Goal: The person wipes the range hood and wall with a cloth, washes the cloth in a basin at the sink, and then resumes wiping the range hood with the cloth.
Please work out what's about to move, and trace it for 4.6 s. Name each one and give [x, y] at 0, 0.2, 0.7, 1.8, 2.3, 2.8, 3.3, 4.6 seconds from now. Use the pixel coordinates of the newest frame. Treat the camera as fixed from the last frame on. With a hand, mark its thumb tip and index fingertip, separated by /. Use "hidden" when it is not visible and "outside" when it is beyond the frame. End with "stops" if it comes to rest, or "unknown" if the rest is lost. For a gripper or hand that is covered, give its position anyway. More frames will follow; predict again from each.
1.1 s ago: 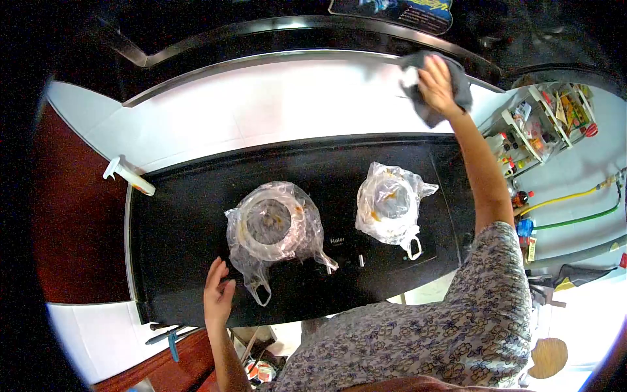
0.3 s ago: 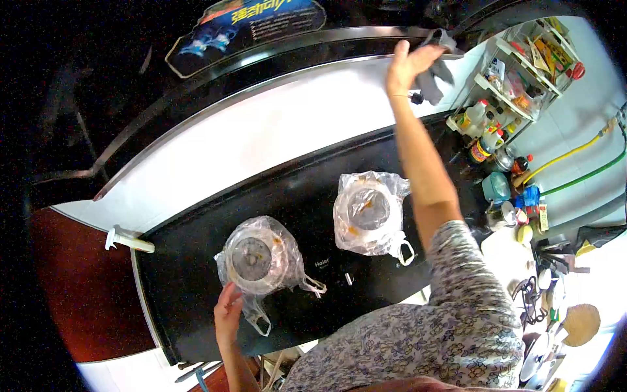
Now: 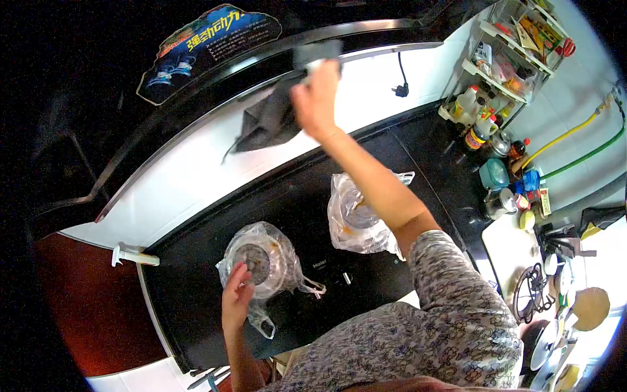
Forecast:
dark gray cloth: [282, 106] [346, 88] [392, 48] [400, 69] [174, 167] [239, 264] [353, 139] [297, 63]
left hand: [251, 288]/[245, 268] [250, 294]/[243, 275] [243, 310]/[237, 294] [251, 325]/[246, 312] [242, 325]/[239, 311] [218, 271]/[217, 251] [274, 261]/[271, 244] [229, 334]/[232, 326]
right hand: [297, 85]/[314, 60] [332, 67]/[345, 56] [408, 37]/[412, 41] [440, 35]/[430, 29] [169, 135]/[208, 116] [241, 234]/[230, 231] [375, 126]/[358, 115] [309, 47]/[300, 35]

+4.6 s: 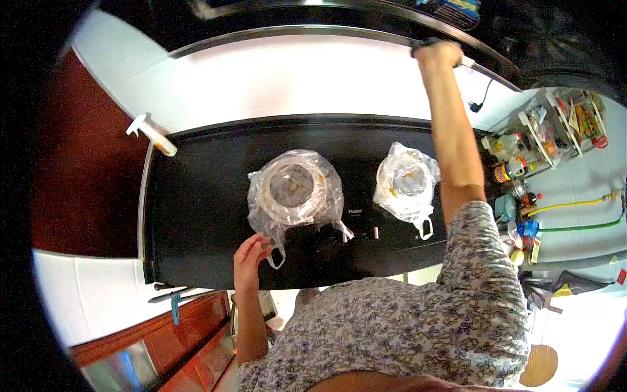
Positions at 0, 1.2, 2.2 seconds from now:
dark gray cloth: [431, 46] [207, 38] [175, 57]
left hand: [257, 242]/[261, 235] [217, 287]/[219, 279] [225, 283]/[228, 277]
right hand: [449, 42]/[443, 30] [237, 30]/[227, 15] [182, 71]/[175, 69]

